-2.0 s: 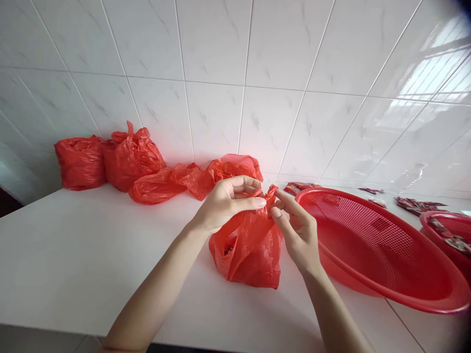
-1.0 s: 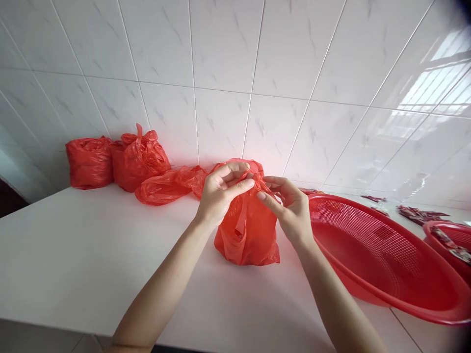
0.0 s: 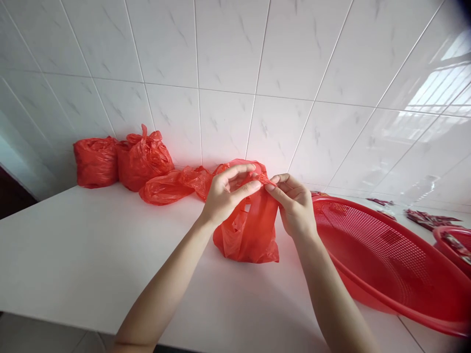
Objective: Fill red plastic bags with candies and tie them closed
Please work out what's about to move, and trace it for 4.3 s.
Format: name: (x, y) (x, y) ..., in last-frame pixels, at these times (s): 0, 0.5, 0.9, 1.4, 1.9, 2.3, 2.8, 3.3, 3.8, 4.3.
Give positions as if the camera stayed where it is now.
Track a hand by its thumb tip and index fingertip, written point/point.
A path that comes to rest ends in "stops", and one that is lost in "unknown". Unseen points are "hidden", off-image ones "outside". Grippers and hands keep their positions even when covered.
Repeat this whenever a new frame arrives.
left hand: (259, 183)/(258, 171) (254, 184)/(257, 179) (262, 187)/(261, 181) (242, 175)/(246, 170) (248, 175)/(252, 171) (255, 187)/(252, 168) (260, 196)/(260, 172) (234, 177)/(234, 161) (240, 189)/(242, 162) (238, 193)/(241, 158)
right hand: (270, 185)/(271, 186) (270, 184)/(269, 184) (269, 184)/(268, 186) (277, 179)/(277, 182) (258, 193)/(259, 195) (265, 182)/(264, 193) (270, 181)/(268, 193) (285, 174)/(289, 190) (238, 199)/(236, 198) (253, 190)/(251, 195)

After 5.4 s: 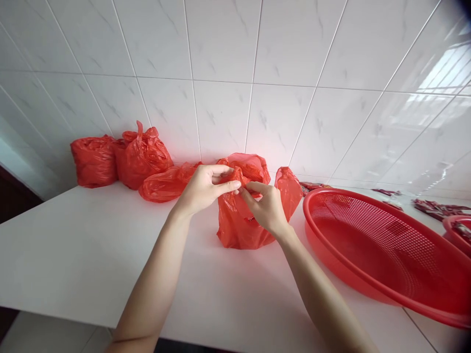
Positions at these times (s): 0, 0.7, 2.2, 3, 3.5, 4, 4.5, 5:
red plastic bag of candies: (246, 218) (249, 216) (248, 226) (247, 228) (242, 225) (239, 224) (241, 226) (237, 216)
left hand: (245, 184)/(242, 184) (228, 167)/(224, 168) (253, 184)/(256, 179) (252, 180)/(246, 191) (250, 179)/(247, 193) (238, 178)/(238, 172) (227, 184)/(222, 181) (227, 171)/(223, 168)
right hand: (241, 187)/(241, 201) (282, 195)/(285, 172) (256, 176)/(261, 187) (251, 195)/(248, 194) (250, 194)/(252, 187) (258, 197)/(261, 202) (271, 234)/(270, 242) (265, 187)/(266, 196)

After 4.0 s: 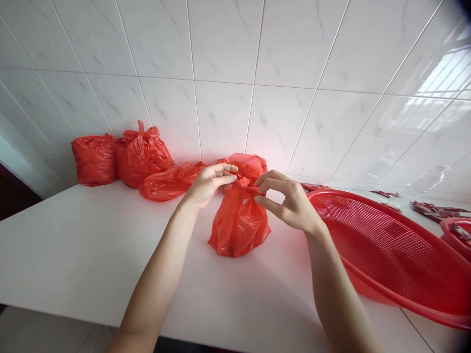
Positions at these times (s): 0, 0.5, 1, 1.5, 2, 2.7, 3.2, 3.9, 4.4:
red plastic bag of candies: (239, 224) (241, 225) (237, 214) (261, 232) (270, 232) (267, 232) (266, 232) (275, 224) (268, 225)
left hand: (238, 178)/(238, 172) (227, 184)/(222, 181) (227, 171)/(224, 168) (266, 217)/(270, 173) (280, 211)/(269, 217) (280, 214)/(266, 219) (279, 214)/(266, 219) (282, 219)/(279, 210) (273, 200)/(275, 207)
right hand: (258, 197)/(261, 202) (270, 233)/(270, 242) (265, 187)/(266, 196) (276, 170)/(275, 180) (281, 170)/(281, 182) (278, 173)/(281, 185) (279, 173)/(281, 185) (279, 173)/(282, 185) (280, 174)/(278, 182)

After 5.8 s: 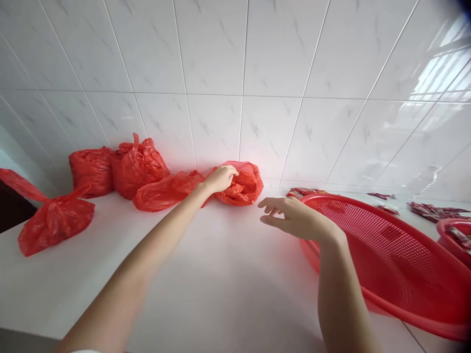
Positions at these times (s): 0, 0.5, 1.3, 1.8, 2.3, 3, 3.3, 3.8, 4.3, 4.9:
empty red plastic bag: hidden (236, 188) (248, 188) (244, 191) (244, 206) (245, 193) (245, 194) (248, 199) (254, 201) (246, 207)
left hand: (230, 176)/(237, 176) (241, 180)/(239, 175) (236, 180)/(244, 186) (216, 171)/(225, 172) (237, 204)/(237, 206) (229, 193)/(231, 196) (235, 189)/(240, 181) (237, 208)/(235, 178) (230, 207)/(238, 177) (228, 201)/(237, 177)
right hand: (264, 216)/(258, 210) (269, 214)/(261, 208) (264, 187)/(277, 158) (264, 194)/(268, 188) (258, 203)/(252, 184) (258, 187)/(269, 179) (257, 190)/(265, 181) (269, 196)/(267, 181) (275, 201)/(282, 172) (264, 208)/(247, 206)

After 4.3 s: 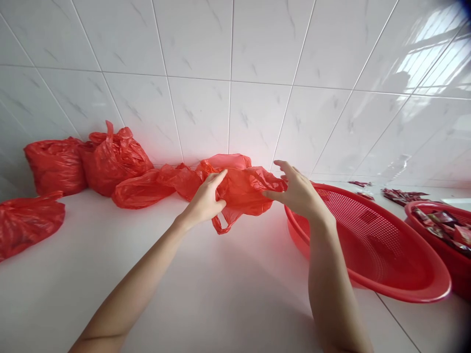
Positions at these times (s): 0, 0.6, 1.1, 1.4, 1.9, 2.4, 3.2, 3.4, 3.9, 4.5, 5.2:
empty red plastic bag: (245, 193) (237, 200) (246, 190) (245, 184) (244, 183) (246, 178) (230, 204) (228, 210) (225, 219) (229, 220) (230, 218)
left hand: (221, 200)/(227, 169) (219, 194)/(227, 169) (209, 202)/(216, 166) (216, 194)/(215, 154) (213, 203)/(209, 160) (215, 195)/(216, 154) (203, 224)/(217, 219) (197, 232)/(216, 221) (202, 238)/(221, 227) (194, 234)/(206, 230) (193, 216)/(211, 188)
right hand: (266, 192)/(273, 163) (255, 200)/(238, 199) (277, 199)/(281, 185) (268, 197)/(269, 175) (282, 192)/(276, 178) (277, 191)/(276, 180) (264, 212)/(262, 203) (258, 215)/(258, 202) (237, 209)/(221, 205) (252, 230)/(249, 224) unknown

